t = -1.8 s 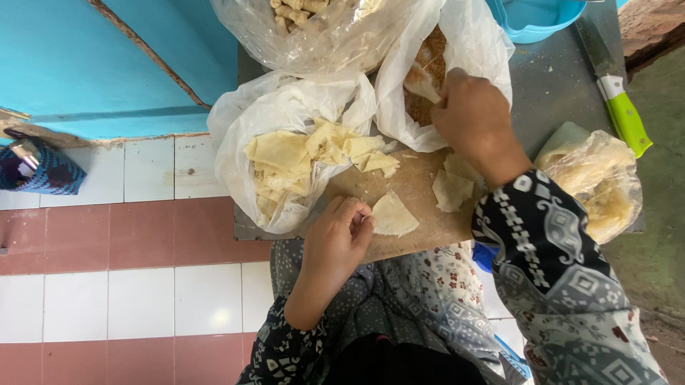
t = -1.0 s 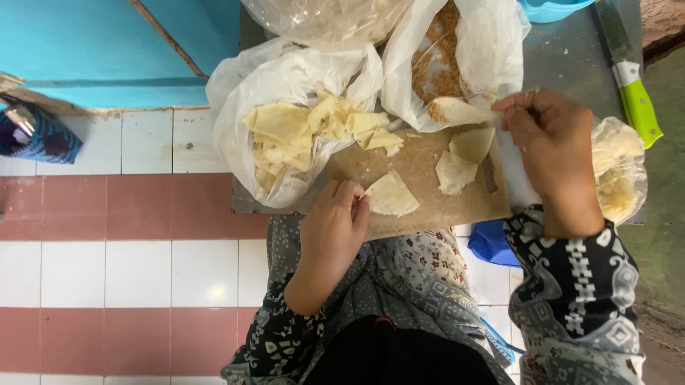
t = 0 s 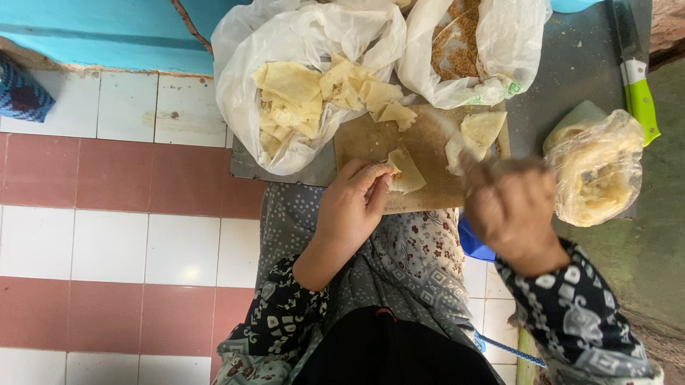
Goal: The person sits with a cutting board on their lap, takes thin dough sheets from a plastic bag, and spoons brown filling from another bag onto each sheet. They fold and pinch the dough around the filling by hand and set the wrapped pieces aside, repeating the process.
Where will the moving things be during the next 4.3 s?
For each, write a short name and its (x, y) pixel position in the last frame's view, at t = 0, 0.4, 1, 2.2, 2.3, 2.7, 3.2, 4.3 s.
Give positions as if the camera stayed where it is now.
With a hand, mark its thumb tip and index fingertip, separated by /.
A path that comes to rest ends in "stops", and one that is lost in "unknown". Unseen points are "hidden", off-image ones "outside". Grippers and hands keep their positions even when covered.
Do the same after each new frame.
cream plastic spoon: (452, 130) (469, 56) stops
left hand: (385, 180)/(385, 170) (387, 183)/(386, 173) (382, 181)/(381, 172) (378, 193)/(381, 180) (385, 185)/(383, 173) (383, 186)/(379, 173) (384, 174)/(383, 168) (381, 197)/(384, 160)
right hand: (465, 164)/(464, 145) (419, 172)/(405, 147) (412, 194)/(429, 185) (404, 186)/(410, 186) (404, 185)/(411, 185) (396, 190)/(402, 178) (399, 183)/(403, 173) (402, 198)/(406, 161)

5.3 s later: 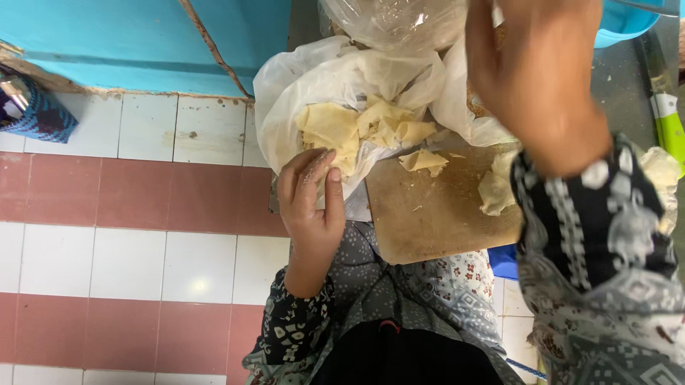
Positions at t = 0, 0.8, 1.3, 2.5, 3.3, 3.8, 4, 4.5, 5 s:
thin dough sheet: (424, 161) (423, 219) (435, 222) (426, 216) (433, 214) (420, 224) (412, 222) (412, 215) (423, 211)
left hand: (334, 168)/(332, 152) (420, 206)/(416, 200) (427, 206)/(429, 195) (411, 217)/(406, 186) (416, 213)/(410, 204) (399, 227)/(394, 216) (394, 226)/(387, 215) (394, 219)/(388, 209) (403, 212)/(395, 203)
right hand: (483, 25)/(481, 26) (446, 217)/(444, 208) (550, 246)/(547, 230) (647, 237)/(629, 222) (480, 232)/(445, 194) (629, 272)/(622, 235) (601, 236)/(592, 219) (614, 220)/(591, 200) (652, 210)/(626, 198)

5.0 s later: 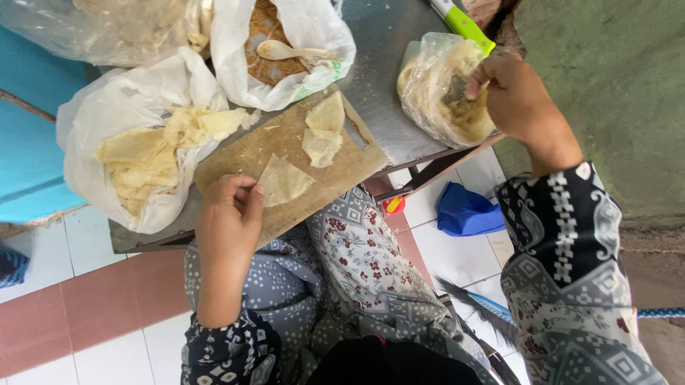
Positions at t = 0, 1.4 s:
cream plastic spoon: (291, 51) (307, 48)
right hand: (497, 88)/(472, 89) (329, 53)/(328, 44)

